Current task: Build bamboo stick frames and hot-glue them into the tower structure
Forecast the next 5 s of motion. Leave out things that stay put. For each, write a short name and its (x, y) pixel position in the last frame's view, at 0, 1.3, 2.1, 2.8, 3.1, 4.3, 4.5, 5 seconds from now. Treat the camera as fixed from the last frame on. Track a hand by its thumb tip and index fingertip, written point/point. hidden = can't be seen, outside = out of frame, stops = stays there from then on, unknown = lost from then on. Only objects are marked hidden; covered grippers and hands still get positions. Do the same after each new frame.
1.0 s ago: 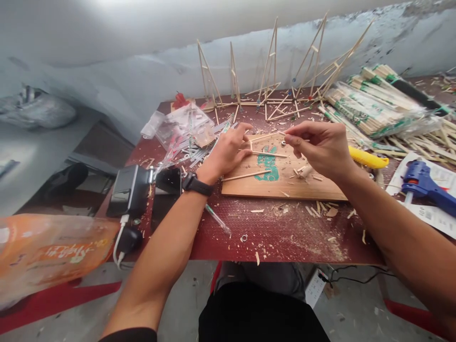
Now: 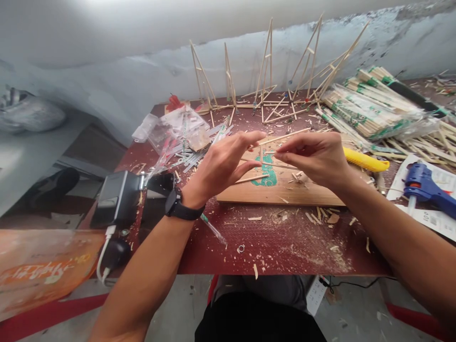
right hand: (275, 156)/(277, 158) (272, 153)/(269, 155) (273, 156)/(267, 162) (276, 153)/(271, 161) (274, 153)/(270, 160) (273, 154)/(268, 160) stops

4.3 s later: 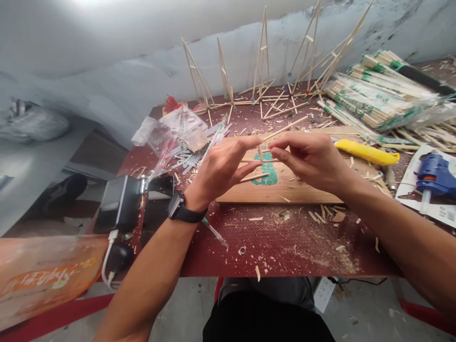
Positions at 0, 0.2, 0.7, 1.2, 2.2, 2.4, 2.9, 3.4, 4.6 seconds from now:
right hand: (271, 151)/(267, 158) (271, 152)/(265, 157) (271, 153)/(264, 157) (270, 154)/(266, 156) (271, 155)/(265, 159) (271, 154)/(267, 160) (270, 155)/(267, 162) (269, 156)/(266, 161) (271, 160)/(275, 170)

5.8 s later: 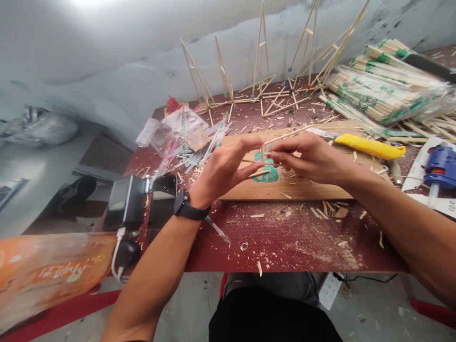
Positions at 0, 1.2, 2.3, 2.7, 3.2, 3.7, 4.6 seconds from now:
bamboo stick A-frame: (267, 153) (258, 116) (259, 139) (269, 142) (269, 141) (269, 140) (261, 136)
left hand: (263, 165)/(266, 142) (248, 131)/(230, 122) (259, 142)/(250, 134) (267, 150)/(254, 140) (270, 150)/(255, 141) (269, 148)/(254, 140) (253, 152)/(250, 130)
right hand: (270, 157)/(281, 168) (296, 108)/(295, 128) (279, 142)/(288, 131) (270, 148)/(274, 141) (269, 149)/(272, 144) (274, 145)/(275, 136) (286, 137)/(298, 89)

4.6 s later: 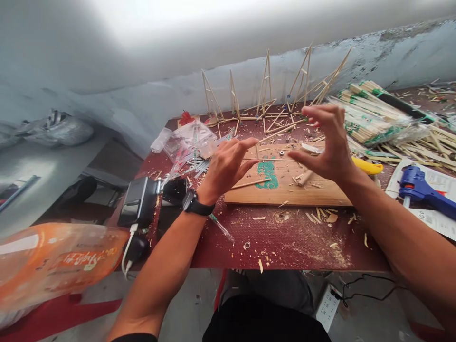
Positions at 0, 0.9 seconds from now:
bamboo stick A-frame: (265, 149) (256, 141)
left hand: (259, 161)/(257, 144) (245, 145)/(229, 129)
right hand: (285, 151)/(295, 116) (271, 164)/(274, 140)

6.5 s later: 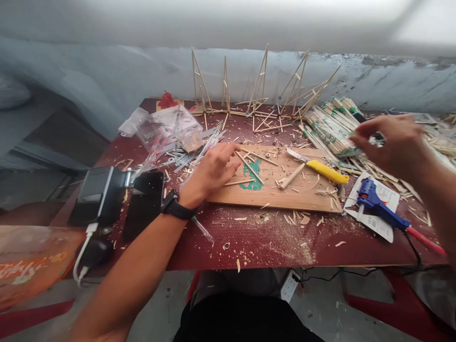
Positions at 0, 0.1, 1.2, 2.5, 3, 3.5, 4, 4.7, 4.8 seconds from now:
blue hot glue gun: (375, 201) (375, 201) (375, 201) (375, 201) (379, 204) (453, 192) (438, 150) (330, 160) (328, 160)
left hand: (236, 162)/(241, 154) (236, 162)/(240, 155) (248, 170)/(253, 163) (242, 166)/(257, 150) (244, 162)/(262, 146) (243, 165)/(258, 146) (244, 163)/(257, 140) (247, 173)/(255, 143) (248, 173)/(256, 144)
right hand: (350, 135)/(351, 136) (301, 154)/(305, 157) (281, 169)/(288, 167) (352, 183)/(355, 186) (368, 212)/(383, 209) (427, 198)/(424, 201) (387, 158)/(387, 164) (314, 165)/(314, 176) (314, 165)/(314, 176)

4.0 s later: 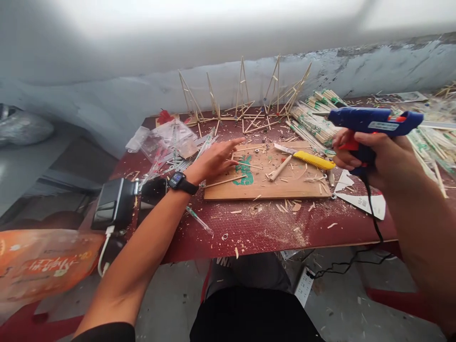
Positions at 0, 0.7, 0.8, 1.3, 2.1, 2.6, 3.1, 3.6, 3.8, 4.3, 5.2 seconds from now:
bamboo stick A-frame: (240, 158) (242, 160) (242, 159) (244, 161) (244, 162) (244, 162) (233, 155) (234, 152) (234, 152) (230, 151) (227, 154)
blue hot glue gun: (369, 123) (299, 147) (298, 147) (298, 145) (297, 146) (297, 146) (300, 153) (294, 154) (294, 154) (297, 149) (366, 178)
left hand: (235, 162)/(242, 139) (236, 169)/(237, 142) (236, 169)/(237, 142) (238, 171)/(239, 143) (237, 170)/(238, 141) (237, 170)/(238, 142) (228, 162)/(228, 136) (230, 161)/(227, 133) (231, 161)/(229, 134) (226, 161)/(223, 133) (224, 161)/(222, 134)
right hand: (341, 137)/(345, 142) (289, 153)/(293, 163) (289, 153)/(293, 164) (291, 152)/(296, 164) (290, 152)/(297, 165) (289, 152)/(296, 165) (298, 161)/(299, 173) (288, 161)/(294, 172) (287, 162)/(294, 172) (289, 155)/(291, 163) (349, 187)/(375, 181)

